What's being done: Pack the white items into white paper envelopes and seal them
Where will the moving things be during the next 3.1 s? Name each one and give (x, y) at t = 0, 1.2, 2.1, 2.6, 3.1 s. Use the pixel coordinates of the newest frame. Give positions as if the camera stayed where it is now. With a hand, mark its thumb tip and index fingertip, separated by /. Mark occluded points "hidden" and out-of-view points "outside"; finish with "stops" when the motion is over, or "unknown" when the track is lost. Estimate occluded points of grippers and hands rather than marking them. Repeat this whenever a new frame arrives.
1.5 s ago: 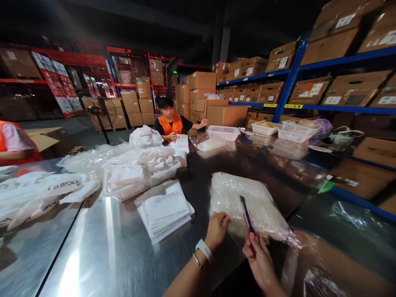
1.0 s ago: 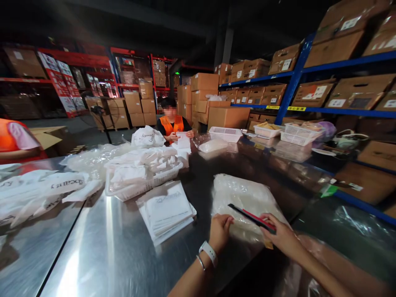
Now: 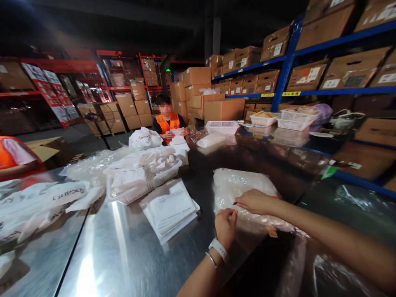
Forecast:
red and black utility knife: (243, 203) hidden (232, 194) (234, 198) (231, 199)
left hand: (235, 211)/(238, 213) (222, 201)/(223, 207) (223, 204)/(224, 205) (223, 206)/(227, 210) (224, 205)/(227, 210)

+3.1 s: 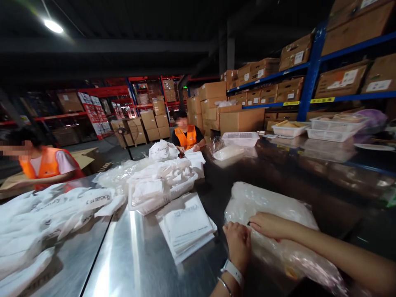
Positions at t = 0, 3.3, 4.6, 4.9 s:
red and black utility knife: (254, 224) hidden (296, 256) (316, 273)
left hand: (245, 230)/(249, 236) (268, 247)/(261, 243) (282, 256)/(275, 267) (282, 261)/(281, 271)

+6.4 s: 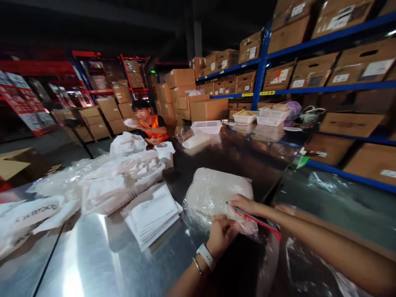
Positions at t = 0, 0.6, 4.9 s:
red and black utility knife: (238, 210) (255, 214) (176, 166)
clear plastic bag of translucent insoles: (219, 199) (220, 203) (222, 173)
left hand: (240, 224)/(239, 232) (247, 253)/(243, 233) (158, 216)/(155, 216)
right hand: (227, 202)/(235, 214) (245, 203)/(247, 213) unknown

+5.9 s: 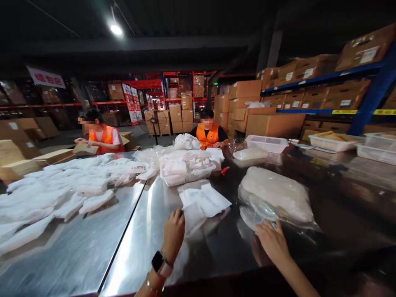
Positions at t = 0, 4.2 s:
white paper envelope: (181, 239) (186, 246)
left hand: (177, 226)/(184, 222) (179, 273)/(184, 267)

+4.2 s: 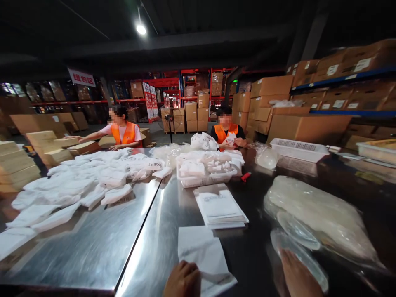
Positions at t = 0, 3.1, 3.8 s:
white paper envelope: (203, 257) (220, 266) (226, 269)
left hand: (195, 286)/(200, 281) (202, 279)/outside (201, 274)/(214, 260)
right hand: (291, 263)/(278, 254) outside (272, 291)/(260, 280)

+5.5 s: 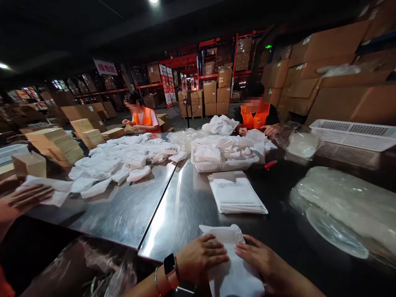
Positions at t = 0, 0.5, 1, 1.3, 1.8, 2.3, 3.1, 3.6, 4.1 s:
white paper envelope: (229, 260) (226, 255) (226, 247) (225, 249) (223, 251) (216, 229) (162, 179) hidden hidden
left hand: (215, 280)/(230, 259) (215, 284)/(223, 277) (201, 237)/(203, 252) (202, 237)/(204, 249) (196, 235)/(200, 239) (208, 236)/(215, 221) (155, 184)/(167, 180) (223, 207)/(228, 205) (231, 200)/(230, 202)
right hand: (252, 273)/(233, 252) (250, 285)/(240, 281) (246, 251)/(253, 274) (246, 253)/(249, 272) (242, 253)/(245, 269) (224, 238)/(218, 221) (261, 254)/(261, 230) (310, 219)/(305, 219) (263, 185)/(262, 184)

